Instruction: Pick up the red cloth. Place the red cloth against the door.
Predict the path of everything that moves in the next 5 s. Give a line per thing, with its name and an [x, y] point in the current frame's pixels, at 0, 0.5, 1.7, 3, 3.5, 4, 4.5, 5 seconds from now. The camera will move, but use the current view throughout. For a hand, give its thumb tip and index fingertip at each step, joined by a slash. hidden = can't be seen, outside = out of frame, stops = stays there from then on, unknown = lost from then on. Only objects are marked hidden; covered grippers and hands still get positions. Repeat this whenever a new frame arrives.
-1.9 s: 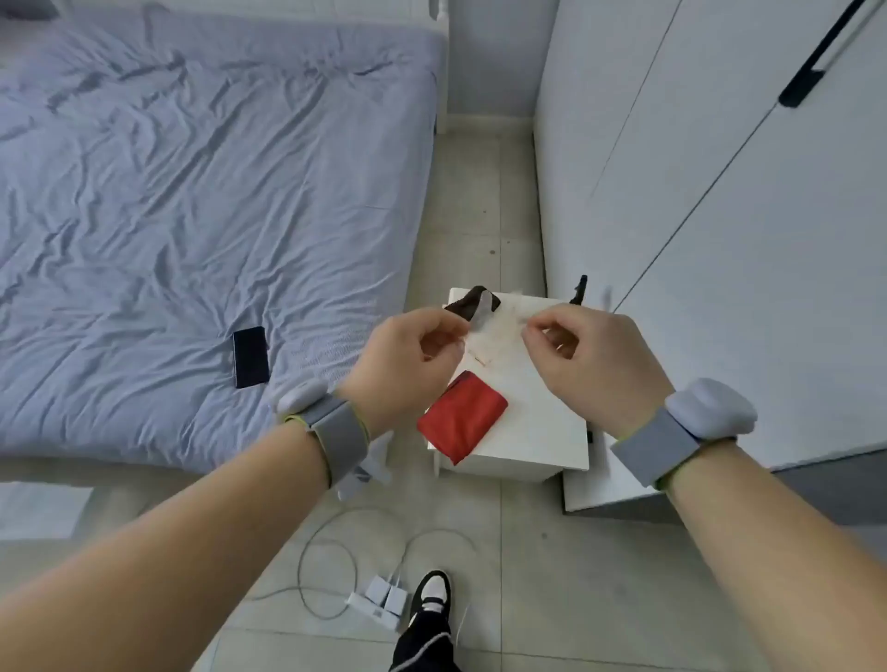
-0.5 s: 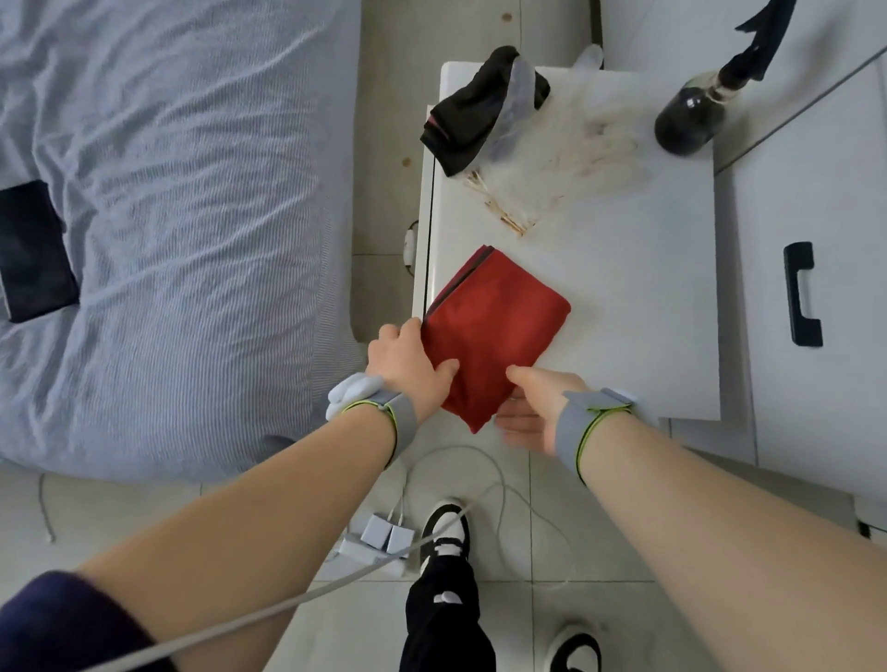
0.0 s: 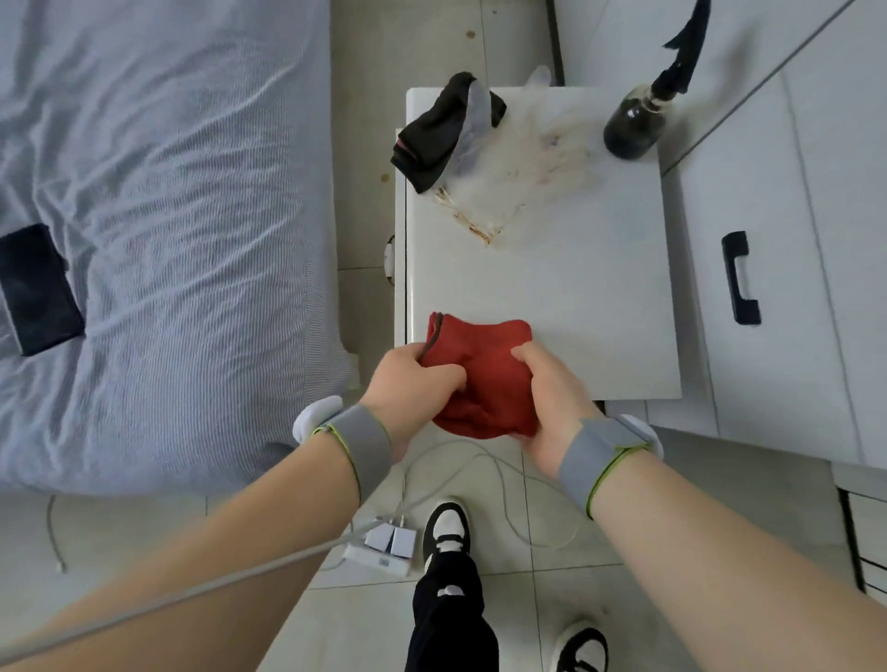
red cloth: [482, 374] [783, 469] hidden hidden hidden hidden hidden hidden
left hand: [451, 384]/[454, 373] [845, 465]/[798, 422] unknown
right hand: [504, 355]/[494, 363] outside/[845, 451] unknown

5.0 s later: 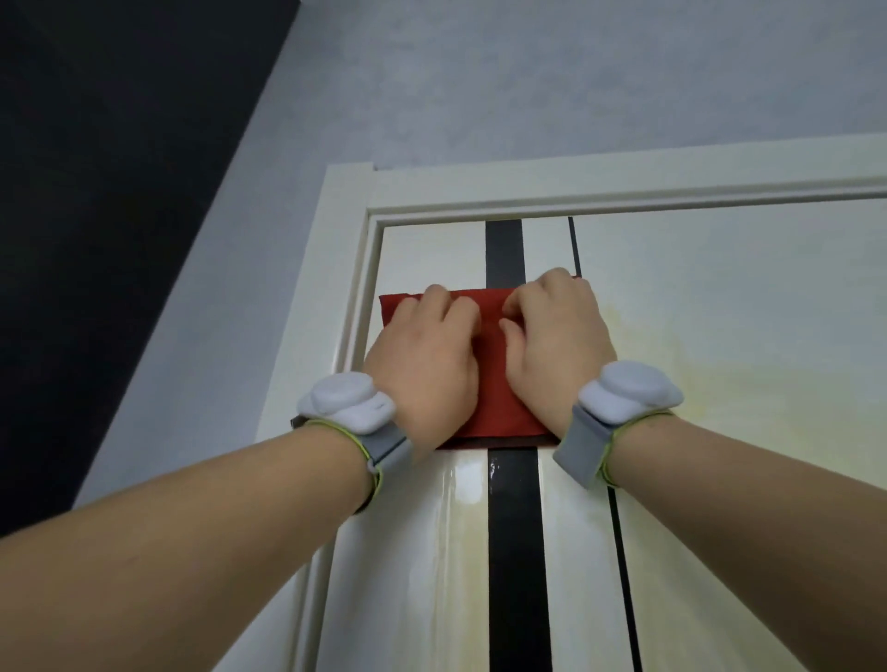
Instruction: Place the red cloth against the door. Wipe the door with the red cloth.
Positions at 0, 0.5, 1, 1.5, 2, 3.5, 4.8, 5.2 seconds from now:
red cloth: [491, 366] [486, 366] [491, 422] [484, 398] [485, 378] [482, 470] [467, 578] [468, 515]
left hand: [456, 343]/[461, 336] [473, 360]/[454, 318] [483, 423]/[464, 357] [474, 389]/[466, 321] [469, 374]/[455, 310] [459, 464]/[445, 398] [451, 593]/[436, 491] [449, 529]/[434, 443]
right hand: [511, 328]/[513, 322] [511, 351]/[513, 303] [515, 416]/[522, 354] [508, 338]/[524, 352] [508, 367]/[511, 317] [515, 434]/[510, 395] [493, 575]/[495, 484] [491, 511]/[497, 434]

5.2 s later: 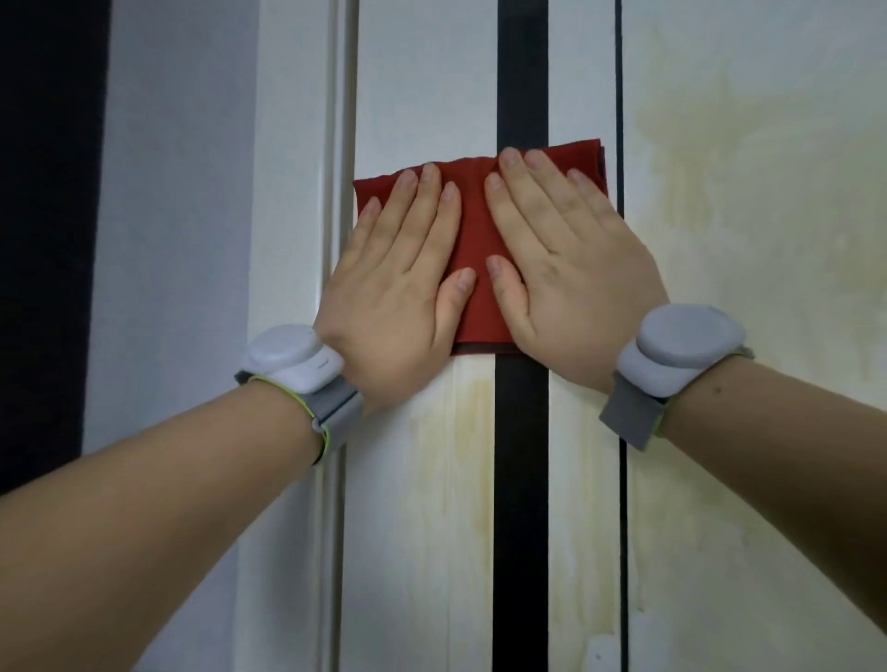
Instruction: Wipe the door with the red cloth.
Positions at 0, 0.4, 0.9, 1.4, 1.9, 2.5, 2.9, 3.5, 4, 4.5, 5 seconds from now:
red cloth: [478, 252] [482, 292] [483, 387] [485, 421] [478, 375] [478, 537] [476, 627] outside outside [478, 577] outside
left hand: [460, 262]/[442, 184] [460, 307]/[438, 229] [466, 406]/[437, 325] [472, 446]/[437, 359] [460, 404]/[431, 324] [457, 560]/[431, 477] [456, 653]/[434, 567] outside outside/[445, 646] [454, 596]/[434, 509] outside/[434, 634]
right hand: [502, 244]/[510, 171] [507, 290]/[515, 210] [510, 389]/[506, 304] [508, 422]/[496, 336] [501, 387]/[504, 300] [503, 549]/[513, 469] [503, 648]/[514, 558] outside/[512, 664] outside/[503, 640] [502, 597]/[516, 506] outside/[517, 630]

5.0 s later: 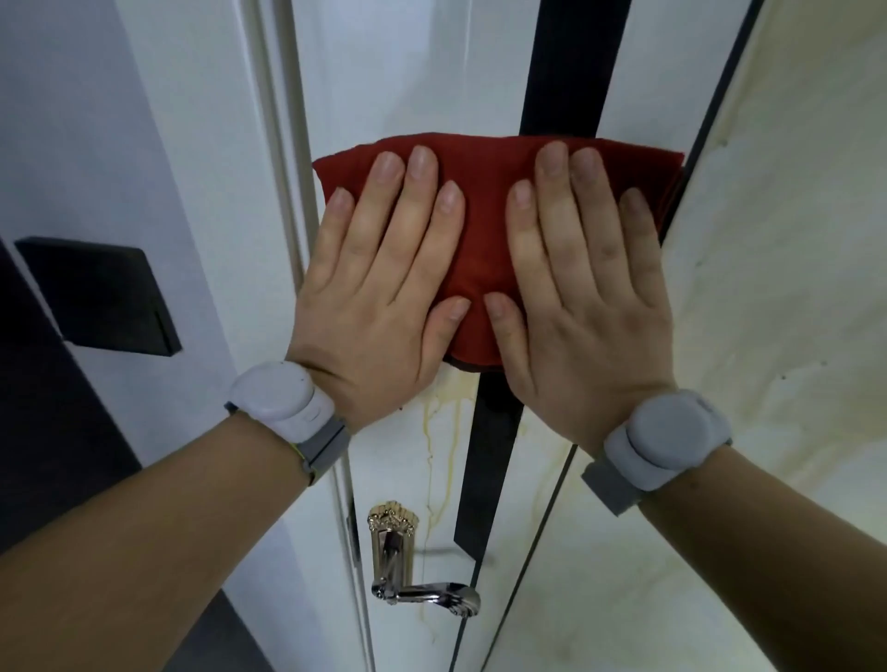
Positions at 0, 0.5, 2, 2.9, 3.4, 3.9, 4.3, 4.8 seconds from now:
red cloth: [486, 249] [466, 376] outside outside hidden hidden hidden hidden
left hand: [454, 282]/[434, 182] [443, 401]/[433, 333] [480, 25]/outside unknown
right hand: [506, 277]/[543, 174] [475, 400]/[501, 333] [551, 18]/outside unknown

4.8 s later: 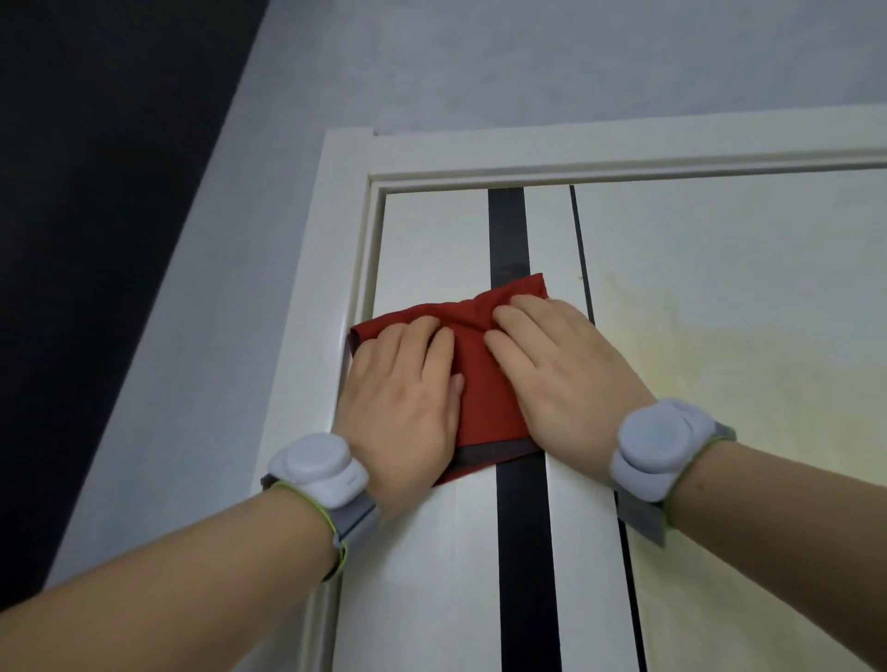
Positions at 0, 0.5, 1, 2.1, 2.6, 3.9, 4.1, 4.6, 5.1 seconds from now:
red cloth: [474, 381] [469, 379] [479, 374] [473, 504] [475, 540] outside outside outside outside
left hand: [448, 374]/[433, 343] [472, 395]/[448, 319] [479, 396]/[459, 318] [470, 530]/[451, 436] [467, 565]/[449, 468] outside outside outside outside
right hand: [526, 364]/[509, 344] [509, 364]/[507, 308] [513, 371]/[521, 305] [502, 498]/[504, 418] [504, 545]/[510, 455] outside outside outside outside

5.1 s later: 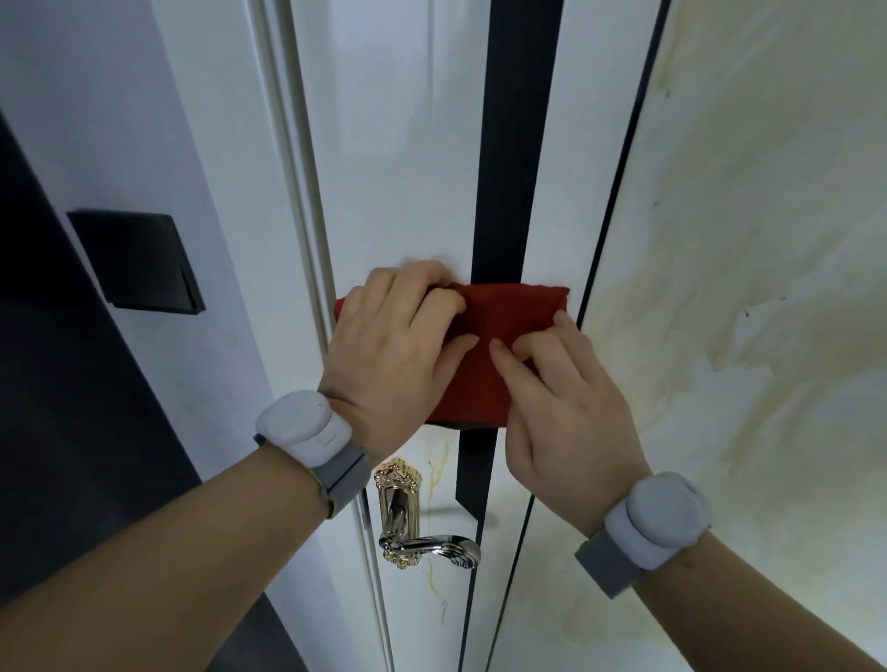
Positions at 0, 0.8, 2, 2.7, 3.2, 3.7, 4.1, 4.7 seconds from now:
red cloth: [474, 353] [601, 378] outside hidden hidden hidden hidden hidden
left hand: [463, 326]/[447, 305] [564, 254]/[586, 290] unknown
right hand: [532, 382]/[509, 337] [618, 290]/[625, 247] unknown

